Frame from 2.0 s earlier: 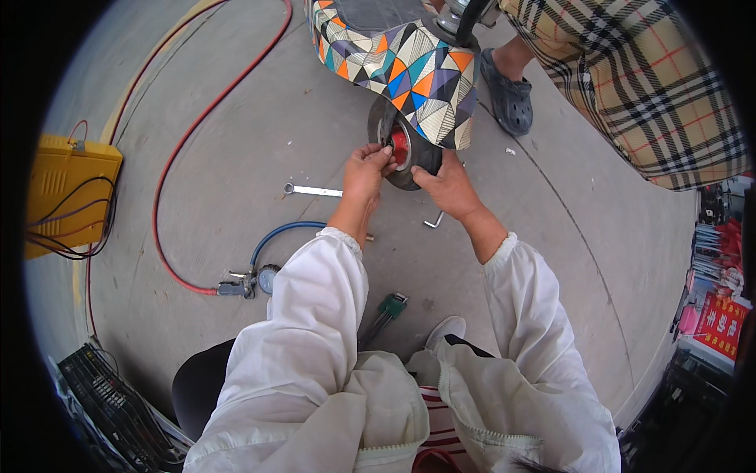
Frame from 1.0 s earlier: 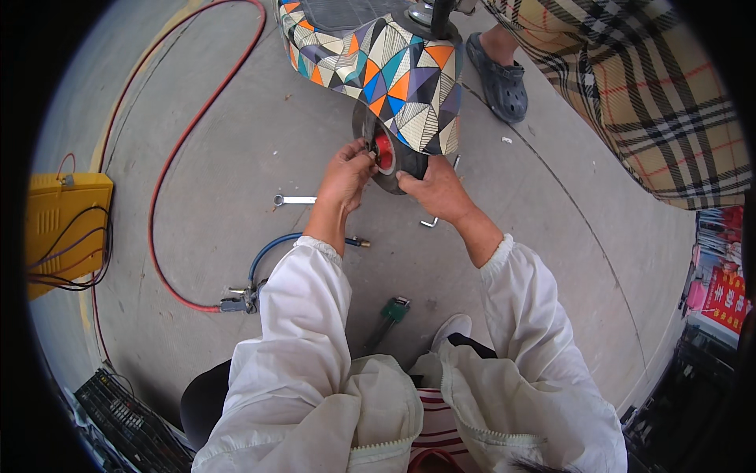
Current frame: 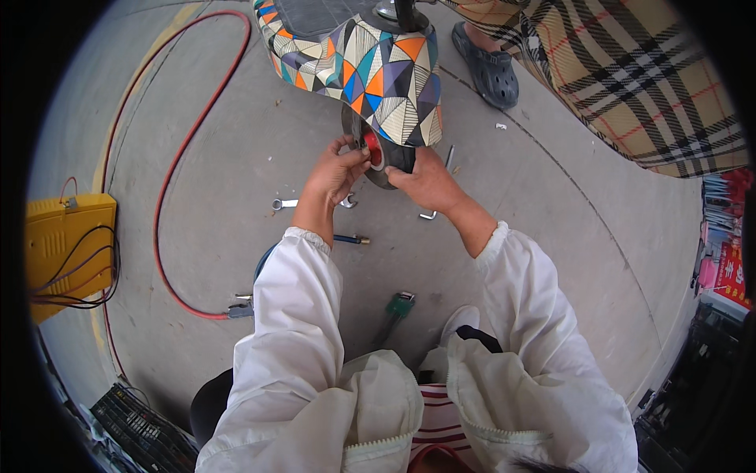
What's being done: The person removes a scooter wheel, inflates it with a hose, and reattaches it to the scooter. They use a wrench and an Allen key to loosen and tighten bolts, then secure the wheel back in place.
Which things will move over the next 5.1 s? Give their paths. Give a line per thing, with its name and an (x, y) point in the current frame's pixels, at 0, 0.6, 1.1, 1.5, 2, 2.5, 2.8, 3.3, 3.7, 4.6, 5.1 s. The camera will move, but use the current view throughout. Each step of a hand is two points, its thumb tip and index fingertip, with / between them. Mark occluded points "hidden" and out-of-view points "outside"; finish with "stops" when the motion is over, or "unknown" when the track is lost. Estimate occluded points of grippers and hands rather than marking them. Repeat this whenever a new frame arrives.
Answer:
right hand: (390, 169)/(396, 149) (381, 173)/(402, 151) (390, 171)/(414, 164) (375, 157)/(361, 161) (376, 157)/(375, 153) (368, 151)/(370, 152) (367, 154)/(370, 151) (369, 150)/(371, 148) (368, 152)/(371, 151) (369, 155)/(367, 150) (373, 152)/(372, 157)

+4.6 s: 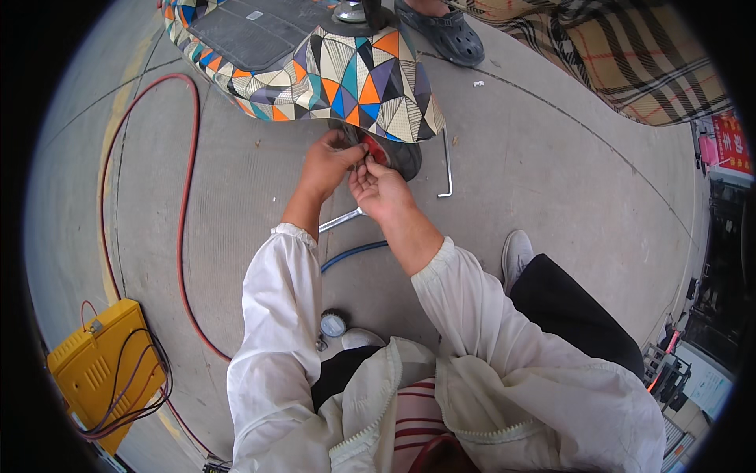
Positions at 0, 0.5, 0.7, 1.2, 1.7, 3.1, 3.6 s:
left hand: (364, 147)/(357, 146) (362, 164)/(360, 141) (366, 163)/(361, 140) (371, 161)/(364, 144) (370, 164)/(361, 145) (369, 157)/(357, 147) (362, 154)/(355, 148)
right hand: (369, 159)/(366, 155) (372, 154)/(373, 160) (373, 154)/(375, 161) (376, 155)/(375, 159) (379, 154)/(373, 157) (388, 160)/(394, 150) (382, 163)/(382, 151)

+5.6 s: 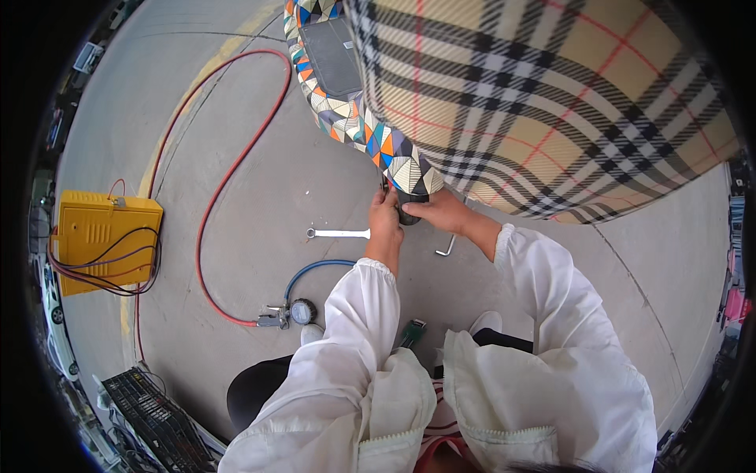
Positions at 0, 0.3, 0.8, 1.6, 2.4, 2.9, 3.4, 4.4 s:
small scooter wheel with red hub: (406, 206) (399, 204) (398, 198) (394, 187) (393, 187) (395, 184) (386, 187) (405, 182)
left hand: (396, 188)/(397, 181) (375, 189)/(376, 182) (379, 189)/(380, 182) (395, 184)/(395, 173) (396, 185)/(396, 175) (396, 186)/(396, 176) (402, 184)/(396, 173) (347, 232)/(338, 215)
right hand: (409, 208)/(406, 194) (442, 170)/(441, 163) (424, 174)/(420, 168) (439, 173)/(431, 168) (444, 179)/(442, 165) (457, 182)/(443, 167) (437, 177)/(435, 161) (450, 184)/(450, 184)

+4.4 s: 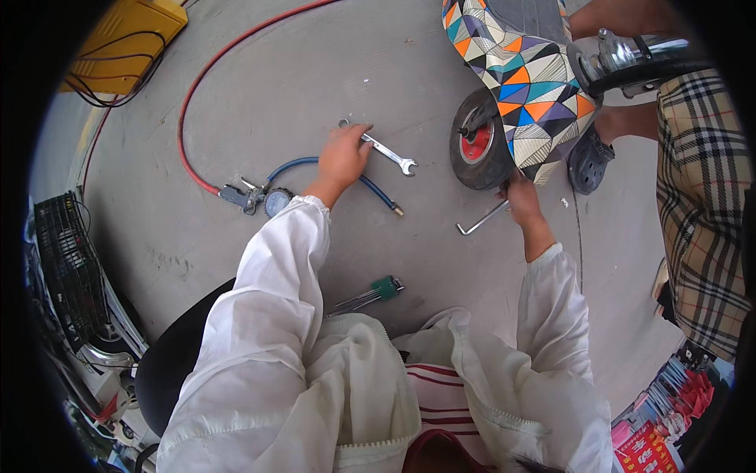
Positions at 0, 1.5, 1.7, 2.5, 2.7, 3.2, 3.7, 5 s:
small scooter wheel with red hub: (480, 141) (477, 156) stops
scooter with colorful geometric pattern: (528, 73) (528, 73) (528, 73) (528, 73) (528, 73) (528, 73) (499, 78) (527, 134)
tire inflator with gauge and hose: (259, 199) (259, 199) (259, 199) (259, 199) (259, 199) (259, 199) (259, 199) (162, 220)
left hand: (374, 147)/(376, 125) (412, 127)/(409, 123) (408, 102)/(400, 99) (434, 113)/(420, 107) (433, 108)/(417, 101) (384, 123)/(385, 105) (196, 131)/(196, 121) (174, 176)/(183, 184)
right hand: (503, 168)/(498, 168) (512, 317)/(506, 313) (451, 389)/(447, 386) (346, 382)/(347, 384) (342, 386)/(341, 386) (565, 319)/(572, 305) (494, 132)/(528, 117) (542, 136)/(578, 136)

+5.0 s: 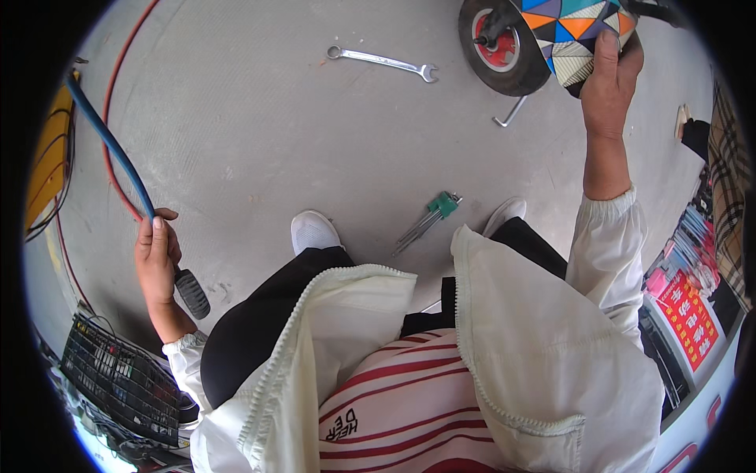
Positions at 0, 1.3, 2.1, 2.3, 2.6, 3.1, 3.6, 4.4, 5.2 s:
small scooter wheel with red hub: (502, 43) (502, 43) (502, 43) (502, 43) (502, 43) (502, 43) (503, 49) (501, 59) (508, 79)
scooter with colorful geometric pattern: (576, 30) outside stops
tire inflator with gauge and hose: (175, 270) (235, 236) (235, 236) (235, 236) (235, 236) (235, 236) (229, 236) (224, 221) (224, 221)
hex key set in green holder: (437, 210) (483, 167) stops
large silver Allen key: (513, 112) (513, 112) (513, 112) (513, 112) (521, 117) (527, 132) stops
left hand: (159, 216)/(173, 215) (289, 337)/(289, 327) (344, 292)/(346, 285) (331, 278)/(333, 271) (332, 280)/(335, 273) (336, 284)/(338, 277) (230, 266)/(227, 254) (447, 23)/(457, 14) (459, 66)/(456, 53)
right hand: (610, 42)/(628, 36) (495, 172)/(484, 150) (455, 213)/(442, 189) (493, 130)/(506, 98) (506, 116)/(520, 85) (452, 111)/(461, 75) (522, 63)/(538, 45) (517, 92)/(524, 82) (512, 87)/(510, 54)

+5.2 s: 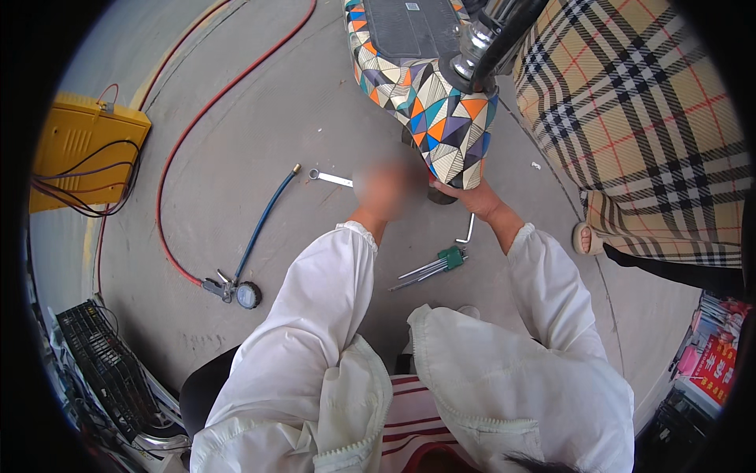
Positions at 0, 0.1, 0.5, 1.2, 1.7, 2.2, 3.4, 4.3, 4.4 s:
silver combination wrench: (335, 180) (335, 180) (335, 180) (335, 180) (335, 180) (335, 180) (335, 180) (348, 195) (349, 204)
left hand: (404, 181)/(402, 171) (403, 179)/(400, 170) (398, 180)/(394, 170) (397, 178)/(396, 171) (403, 170)/(406, 168) (405, 167)/(401, 160) (409, 163)/(409, 175) (346, 194)/(349, 187) (349, 204)/(351, 197)

